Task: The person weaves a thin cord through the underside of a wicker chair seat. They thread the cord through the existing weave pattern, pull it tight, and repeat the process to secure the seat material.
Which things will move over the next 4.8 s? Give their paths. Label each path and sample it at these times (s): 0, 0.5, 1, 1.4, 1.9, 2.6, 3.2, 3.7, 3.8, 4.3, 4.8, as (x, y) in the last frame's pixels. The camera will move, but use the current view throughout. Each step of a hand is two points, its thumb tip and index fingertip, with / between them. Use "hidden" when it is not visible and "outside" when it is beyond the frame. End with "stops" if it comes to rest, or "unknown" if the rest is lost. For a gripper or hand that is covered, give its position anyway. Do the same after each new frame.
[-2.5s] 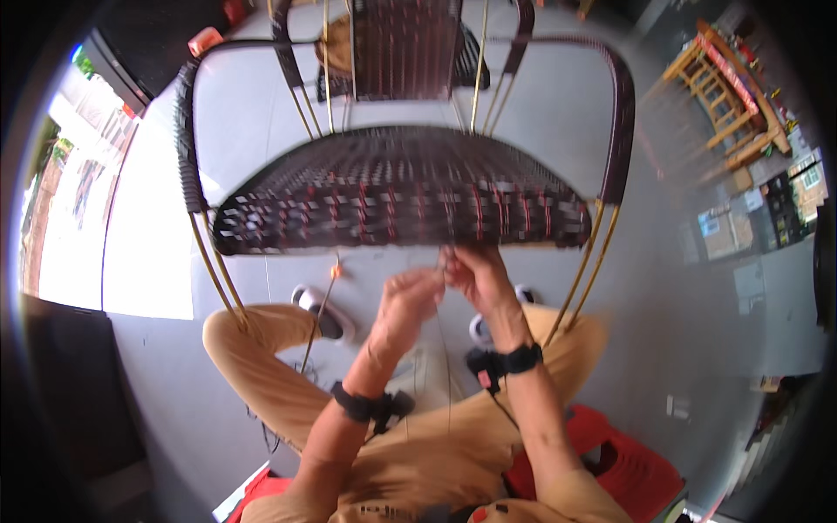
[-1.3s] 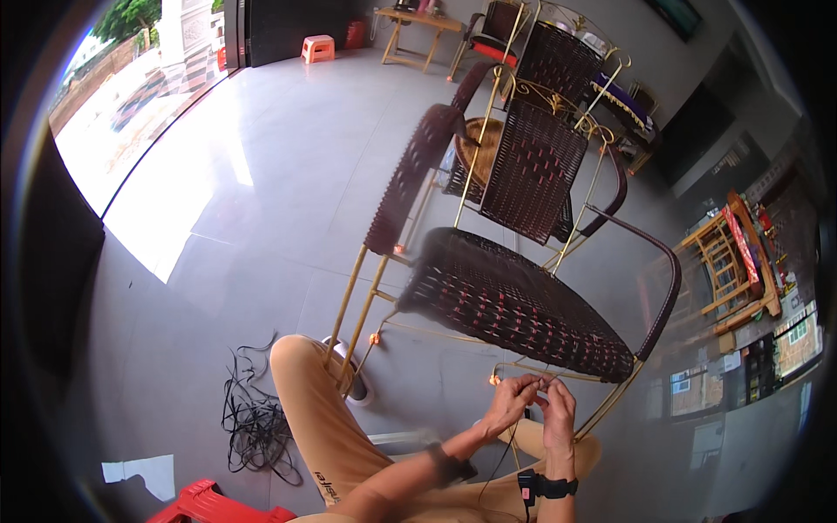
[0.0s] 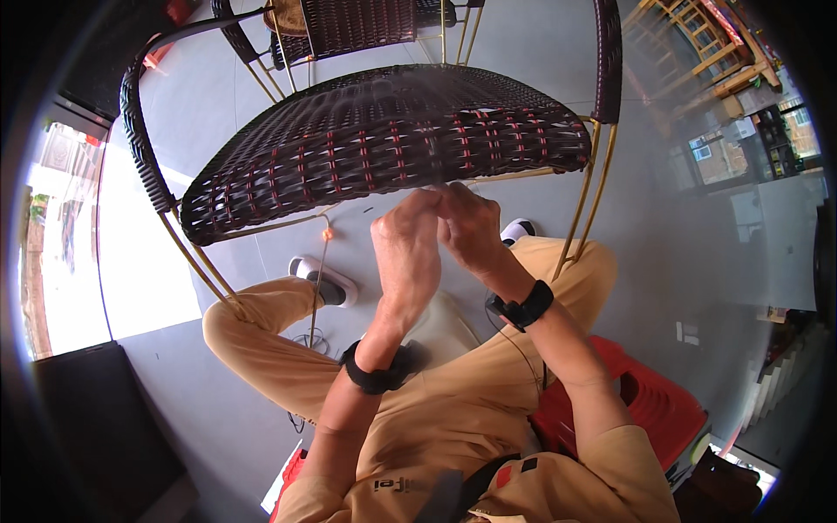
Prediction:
thin dark weaving cord: (435, 191) (433, 194) (439, 233) (441, 245) (441, 268) (472, 218) (417, 206) (498, 267) (512, 265) (491, 239) (457, 214)
left hand: (426, 211)/(437, 209) (420, 222)/(431, 210) (419, 219)/(435, 214) (429, 220)/(439, 217) (439, 219)/(448, 220) (435, 216)/(446, 234) (415, 218)/(419, 214) (455, 227)/(456, 233) (467, 221)/(467, 232) (428, 222)/(440, 228) (440, 215)/(450, 222)
right hand: (440, 202)/(427, 172) (445, 218)/(435, 191) (456, 264)/(439, 255) (448, 272)/(435, 264) (449, 253)/(452, 246) (512, 209)/(508, 202) (433, 212)/(428, 203) (567, 359)/(591, 354) (590, 349)/(605, 344) (753, 237)/(736, 240) (636, 306)/(657, 233)

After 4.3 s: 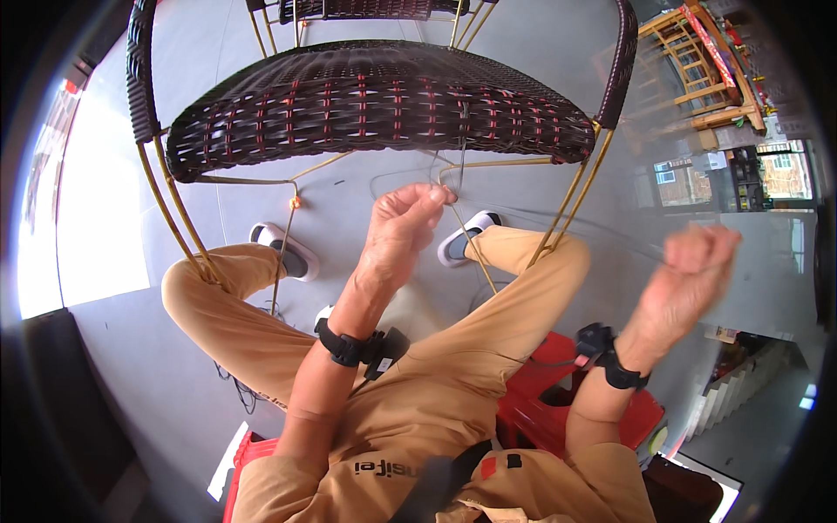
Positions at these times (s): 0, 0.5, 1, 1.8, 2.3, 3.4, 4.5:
thin dark weaving cord: (504, 209) (462, 185) (442, 187) (452, 160) (486, 182) (485, 157) (493, 158)
left hand: (434, 187)/(444, 196) (446, 183)/(452, 192) (428, 160)/(434, 175) (426, 135)/(431, 153) (415, 141)/(418, 169) (447, 154)/(458, 158) (440, 148)/(451, 149)
right hand: (731, 240)/(716, 240) (618, 292)/(643, 229) (459, 205)/(488, 232) (420, 205)/(447, 215) (485, 70)/(487, 120) (534, 171)/(513, 191) (566, 155)/(543, 172)

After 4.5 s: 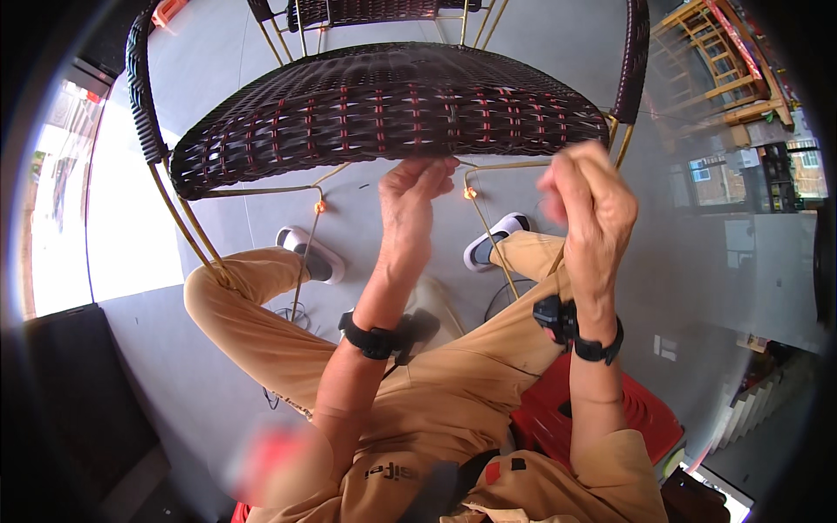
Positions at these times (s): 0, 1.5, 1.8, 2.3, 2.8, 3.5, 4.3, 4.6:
thin dark weaving cord: (490, 166) (501, 229) (565, 239) (568, 239) (488, 266) (542, 270) (520, 263) (507, 267)
left hand: (439, 157)/(451, 157) (442, 203)/(452, 191) (427, 200)/(437, 189) (427, 203)/(434, 197) (484, 243)/(512, 204) (508, 272)/(510, 281) (506, 260)/(513, 279) (504, 267)/(513, 286)
right hand: (564, 159)/(541, 179) (577, 255)/(568, 252) (687, 285)/(679, 287) (704, 288)/(702, 289) (626, 297)/(627, 296) (593, 267)/(591, 262) (558, 263)/(571, 226) (526, 254)/(513, 247)

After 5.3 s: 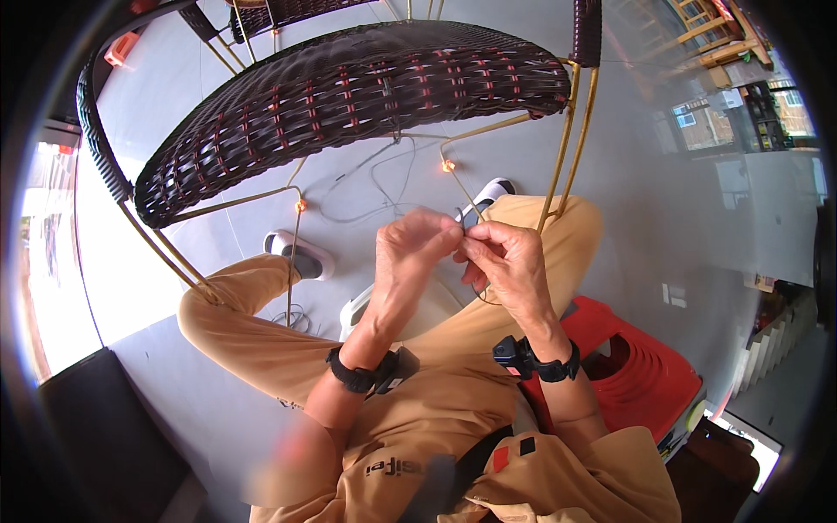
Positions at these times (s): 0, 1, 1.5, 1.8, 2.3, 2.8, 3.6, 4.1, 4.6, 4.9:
thin dark weaving cord: (462, 233) (449, 241) (452, 230) (438, 221) (399, 156) (400, 142) (409, 146) (410, 143) (406, 149) (406, 151)
left hand: (457, 230)/(458, 231) (432, 209)/(433, 208) (433, 214)/(437, 208) (425, 212)/(431, 217) (281, 192)/(291, 170) (351, 157)/(357, 141) (383, 134)/(383, 110) stops
right hand: (466, 236)/(458, 243) (464, 257)/(455, 271) (464, 240)/(463, 216) (469, 234)/(452, 220) (470, 158)/(470, 153) (444, 135)/(441, 130) (428, 132)/(430, 124) (433, 133)/(436, 132) (426, 130)/(424, 129) (423, 125)/(419, 125)

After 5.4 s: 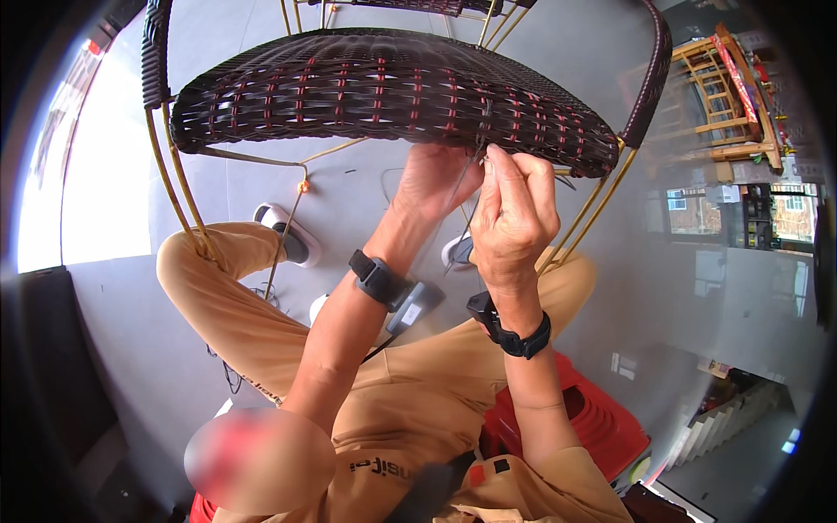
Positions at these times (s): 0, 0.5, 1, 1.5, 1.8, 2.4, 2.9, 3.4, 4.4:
thin dark weaving cord: (468, 170) (465, 177) (465, 183) (467, 185) (466, 188) (480, 194) (428, 204) (431, 208) (443, 165)
left hand: (442, 120)/(474, 105) (453, 119)/(492, 109) (452, 121)/(489, 109) (458, 123)/(489, 109) (466, 133)/(490, 120) (477, 113)/(490, 115) (395, 247)/(392, 244) (393, 230)/(389, 223) (427, 175)/(439, 173)
right hand: (491, 161)/(495, 146) (491, 143)/(507, 145) (501, 149)/(503, 138) (501, 148)/(506, 135) (500, 149)/(508, 137) (528, 196)/(565, 171) (473, 197)/(473, 179) (420, 241)/(425, 263) (456, 154)/(442, 154)

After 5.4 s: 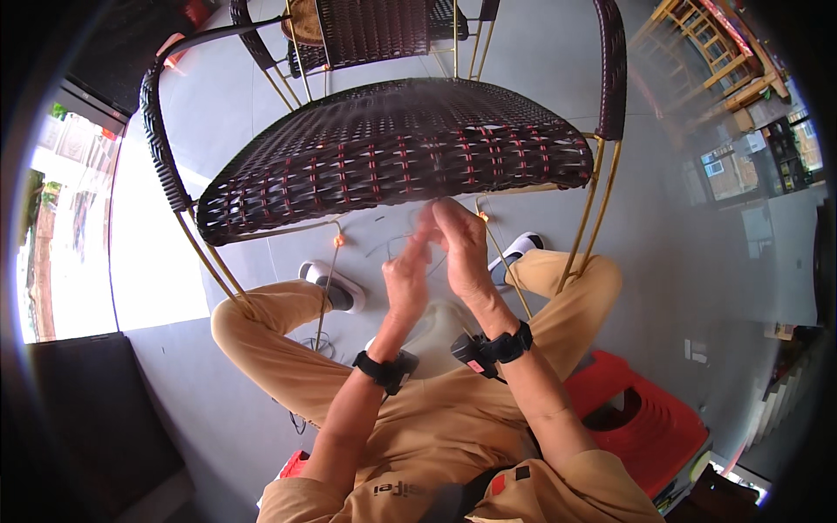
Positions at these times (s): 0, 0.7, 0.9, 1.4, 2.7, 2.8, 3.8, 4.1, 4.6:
thin dark weaving cord: (425, 235) (424, 241) (430, 232) (443, 240) hidden hidden (491, 287) (560, 281) (578, 294)
left hand: (421, 249)/(428, 233) (428, 251)/(437, 251) (421, 249)/(430, 235) (430, 200)/(444, 197) (430, 210)/(436, 214) (430, 210)/(436, 214) (423, 200)/(434, 195) stops
right hand: (441, 203)/(426, 222) (433, 203)/(439, 238) (441, 203)/(446, 236) (436, 251)/(444, 258) (400, 262)/(403, 253) (400, 263)/(402, 254) (605, 336)/(594, 337) (700, 320)/(692, 325) (713, 339)/(711, 344)

